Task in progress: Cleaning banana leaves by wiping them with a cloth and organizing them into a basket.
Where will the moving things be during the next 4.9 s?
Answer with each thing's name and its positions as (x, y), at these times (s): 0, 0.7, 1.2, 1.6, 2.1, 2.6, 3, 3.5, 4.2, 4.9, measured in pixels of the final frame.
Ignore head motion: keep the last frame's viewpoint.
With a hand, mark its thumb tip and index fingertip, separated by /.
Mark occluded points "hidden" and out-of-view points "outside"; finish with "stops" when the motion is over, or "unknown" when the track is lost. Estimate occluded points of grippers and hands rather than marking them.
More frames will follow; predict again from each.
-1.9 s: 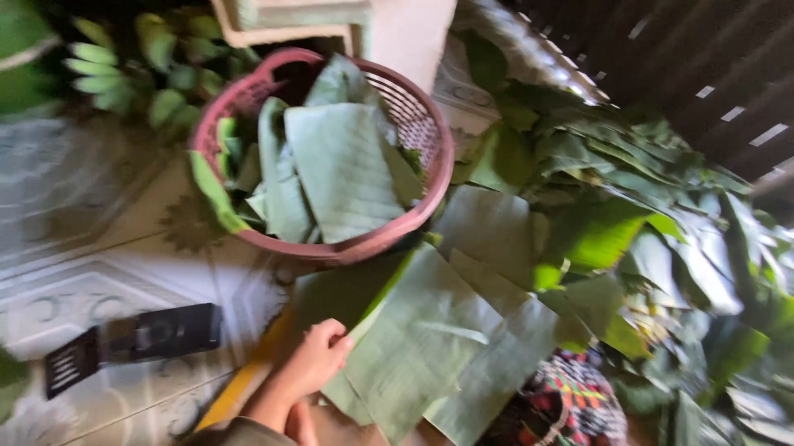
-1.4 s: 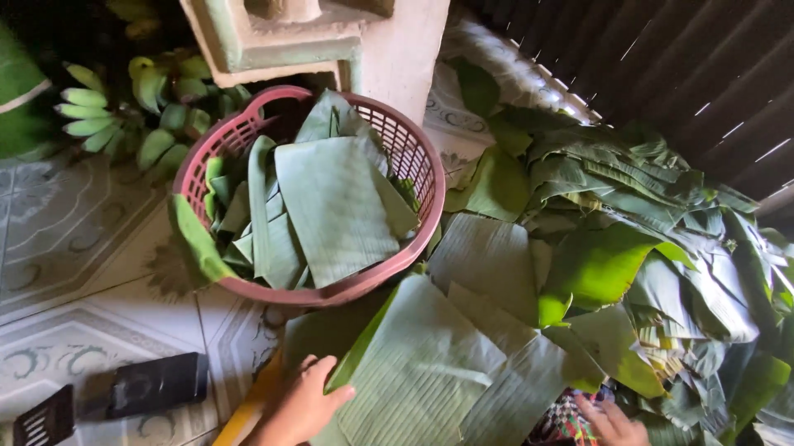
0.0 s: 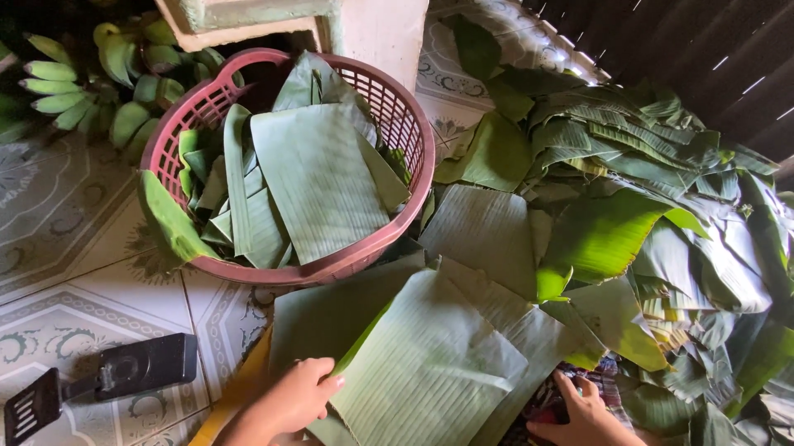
pale green cut banana leaf sheet: (426, 365) (423, 357) (424, 358) (424, 364) (425, 395) (423, 361) stops
left hand: (337, 384)/(328, 395) (337, 346)/(339, 375) (342, 374)/(323, 385) (328, 381)/(332, 360) (332, 385)/(337, 376) (335, 379)/(326, 375) (329, 351)/(329, 361) (325, 375)/(329, 366) (338, 381)/(326, 385) (332, 373)/(333, 368)

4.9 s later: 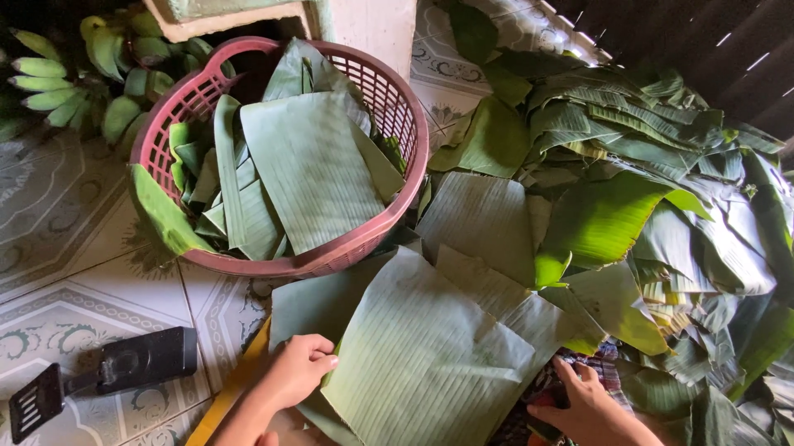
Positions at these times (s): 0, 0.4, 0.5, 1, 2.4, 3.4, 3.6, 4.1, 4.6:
left hand: (331, 363)/(333, 358) (334, 354)/(329, 373) (337, 355)/(330, 370) (333, 347)/(319, 370) (326, 370)/(331, 365) (324, 365)/(322, 372) (328, 366)/(331, 369) (334, 366)/(334, 349) (336, 375)/(335, 379)

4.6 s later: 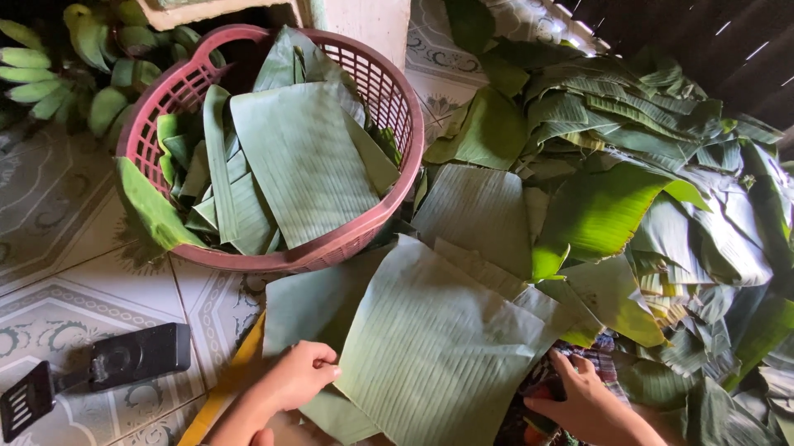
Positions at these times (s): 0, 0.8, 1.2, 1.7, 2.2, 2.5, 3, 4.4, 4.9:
left hand: (333, 373)/(332, 376) (336, 365)/(333, 372) (340, 368)/(327, 372) (337, 357)/(337, 359) (337, 349)/(324, 371) (328, 333)/(313, 358) (329, 348)/(319, 356) (328, 365)/(317, 385) (328, 372)/(320, 380)

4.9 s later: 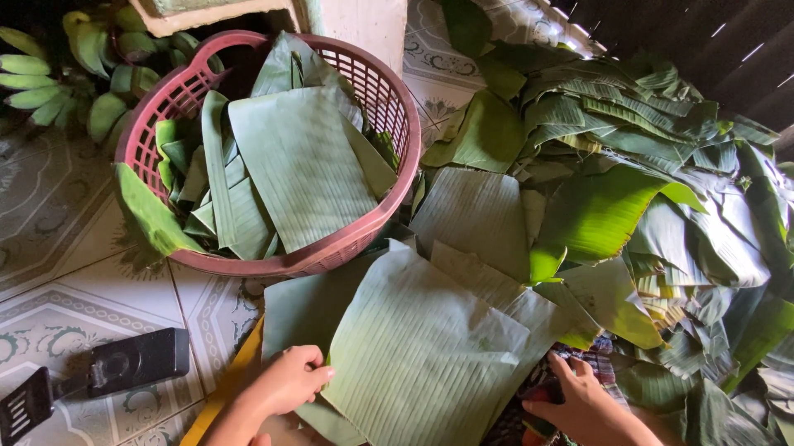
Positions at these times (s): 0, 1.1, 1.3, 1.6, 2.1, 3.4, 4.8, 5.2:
left hand: (328, 373)/(320, 382) (328, 374)/(320, 384) (328, 374)/(320, 385) (327, 373)/(321, 386) (330, 373)/(321, 386) (328, 372)/(321, 385) (320, 366)/(312, 377) (323, 369)/(326, 361)

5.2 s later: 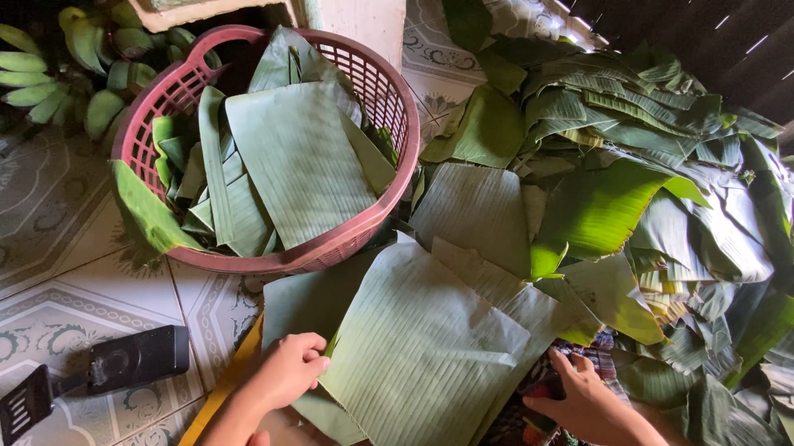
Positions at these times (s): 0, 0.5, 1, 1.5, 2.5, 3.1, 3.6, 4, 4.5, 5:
left hand: (323, 365)/(326, 358) (329, 369)/(323, 369) (317, 363)/(308, 370) (326, 361)/(318, 371) stops

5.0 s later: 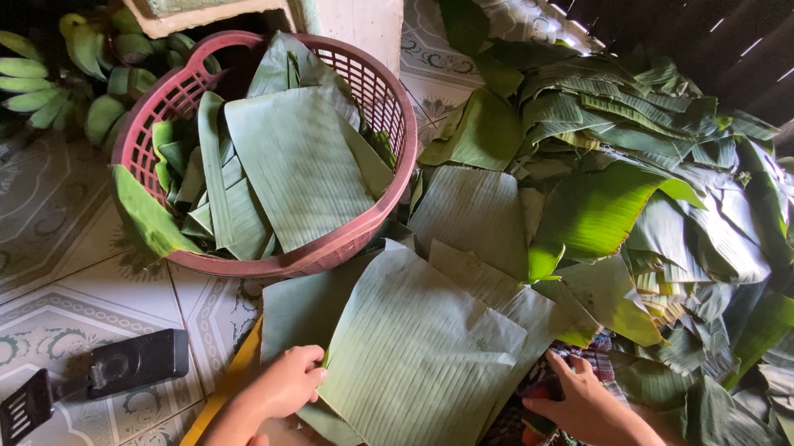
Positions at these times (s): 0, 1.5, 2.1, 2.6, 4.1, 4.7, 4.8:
left hand: (319, 376)/(320, 380) (311, 381)/(304, 387) (311, 374)/(310, 389) (339, 372)/(315, 378) (331, 365)/(328, 365) (332, 354)/(323, 372) (331, 355)/(316, 375)

